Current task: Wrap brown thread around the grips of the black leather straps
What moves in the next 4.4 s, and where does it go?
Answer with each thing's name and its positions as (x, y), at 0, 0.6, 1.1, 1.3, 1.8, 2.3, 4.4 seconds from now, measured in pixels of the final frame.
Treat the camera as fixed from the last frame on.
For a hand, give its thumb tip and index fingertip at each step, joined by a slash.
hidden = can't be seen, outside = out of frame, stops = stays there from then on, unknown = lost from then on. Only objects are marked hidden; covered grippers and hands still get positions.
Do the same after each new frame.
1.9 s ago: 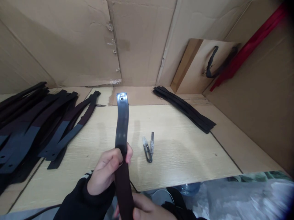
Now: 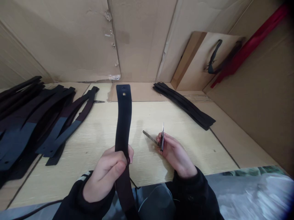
black leather strap with brown grip: (123, 177) (126, 168) (127, 171) (131, 181) (133, 190) (135, 192) (140, 207)
black thread snips: (162, 139) (172, 136) (168, 147) (162, 176) (156, 182) (155, 189) outside
flat pointed metal blade: (151, 138) (157, 142) (155, 138) stops
left hand: (121, 161)/(120, 175) (125, 148)/(123, 162) (123, 153)/(123, 166) (124, 164)/(124, 176) (130, 180)/(126, 190) (135, 182)/(135, 192) outside
right hand: (162, 136)/(161, 137) (169, 129)/(165, 134) (163, 148)/(163, 143) (154, 174)/(155, 165) (155, 175)/(155, 172) (152, 177)/(153, 174) outside

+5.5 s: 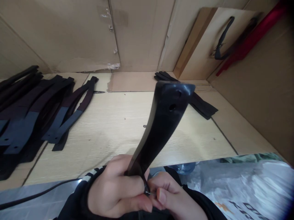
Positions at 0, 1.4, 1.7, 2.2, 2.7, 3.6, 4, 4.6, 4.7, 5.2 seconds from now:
black leather strap with brown grip: (137, 183) (126, 157) (127, 152) (128, 147) (123, 142) (128, 148) (129, 148) (119, 142) (118, 142) (121, 145)
black thread snips: (151, 194) (139, 161) (140, 156) (140, 148) (144, 150) (140, 147) (141, 148) (152, 151) (152, 146) (155, 134)
left hand: (153, 215)/(137, 197) (128, 157)/(129, 161) (132, 147)/(132, 152) (131, 133)/(129, 143) (122, 126)/(124, 137) (131, 134)/(131, 144) (133, 133)/(132, 144) (113, 125)/(119, 138) (113, 126)/(118, 139) (113, 121)/(118, 136)
right hand: (157, 193)/(162, 208) (143, 149)/(143, 180) (142, 143)/(142, 174) (141, 138)/(144, 163) (144, 141)/(147, 166) (142, 137)/(142, 162) (142, 140)/(144, 165) (153, 145)/(154, 167) (151, 144)/(151, 155) (155, 135)/(158, 138)

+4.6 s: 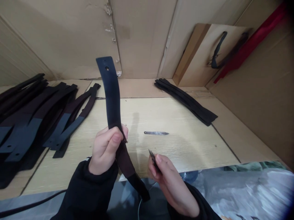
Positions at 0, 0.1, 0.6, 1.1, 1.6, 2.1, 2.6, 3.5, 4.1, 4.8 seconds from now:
black leather strap with brown grip: (122, 150) (121, 150) (124, 153) (132, 159) (140, 168) (146, 173) (171, 164) (145, 166) stops
black thread snips: (154, 159) (153, 154) (156, 141) (166, 148) (166, 148) (166, 148) (166, 148) (166, 148) (167, 148) (131, 120)
long brown thread: hidden hidden hidden hidden hidden hidden (140, 174) (132, 166) (128, 162) (128, 162)
left hand: (117, 134)/(122, 146) (117, 134)/(120, 147) (116, 129)/(120, 144) (127, 135)/(129, 150) (135, 144)/(136, 158) (144, 147)/(142, 162) (137, 135)/(137, 147) unknown
right hand: (154, 153)/(156, 176) (152, 152)/(153, 163) (156, 142)/(159, 145) (143, 162)/(144, 146) (134, 175)/(142, 146) (140, 180)/(147, 147) (167, 157)/(176, 131) (143, 165)/(145, 141) (144, 164)/(148, 141) (143, 166)/(147, 142)

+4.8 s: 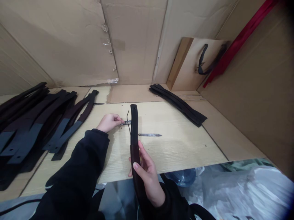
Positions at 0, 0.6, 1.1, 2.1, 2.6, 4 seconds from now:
black leather strap with brown grip: (136, 162) (137, 157) (134, 134) (121, 130) (127, 139) (124, 134)
black thread snips: (125, 123) (118, 119) stops
left hand: (125, 122)/(121, 123) (134, 128)/(132, 133) (134, 118)/(139, 116) (126, 118)/(131, 122) (135, 130)/(140, 137) (127, 121)/(133, 124)
right hand: (133, 164)/(138, 143) (135, 155)/(141, 136) (136, 128)/(135, 113) (129, 111)/(124, 108) (126, 121)/(119, 131) (132, 115)/(133, 116)

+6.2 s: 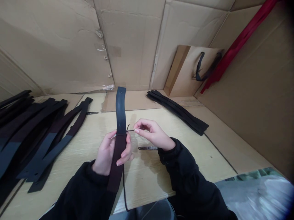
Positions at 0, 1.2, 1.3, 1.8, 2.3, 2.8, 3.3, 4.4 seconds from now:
black leather strap with brown grip: (119, 154) (117, 154) (118, 154) (122, 149) (122, 150) (122, 152) (121, 152) (116, 153)
left hand: (118, 131)/(128, 142) (117, 133)/(128, 133) (118, 133)/(128, 134) (128, 133)/(130, 137) (128, 131)/(129, 135) (131, 134)/(131, 137) (121, 130)/(131, 145) (117, 130)/(126, 134)
right hand: (134, 131)/(136, 132) (131, 133)/(131, 134) (131, 133)/(131, 135) (132, 132)/(133, 136) (130, 131)/(132, 133) (129, 132)/(135, 137) (128, 131)/(133, 137) (128, 136)/(138, 142)

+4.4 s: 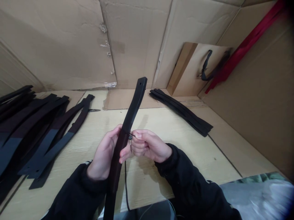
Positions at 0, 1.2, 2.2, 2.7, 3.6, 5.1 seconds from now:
flat pointed metal blade: (150, 148) (150, 148) (150, 148) (150, 148) (151, 136) (130, 128)
left hand: (121, 128)/(130, 133) (133, 132)/(136, 141) (126, 127)/(131, 140) (125, 127)/(134, 136) (124, 130)/(134, 144) (124, 130)/(134, 145)
right hand: (132, 135)/(142, 142) (134, 130)/(137, 136) (136, 134)/(125, 128) (150, 138)/(144, 132) (156, 140)/(155, 140) (141, 129)/(139, 125)

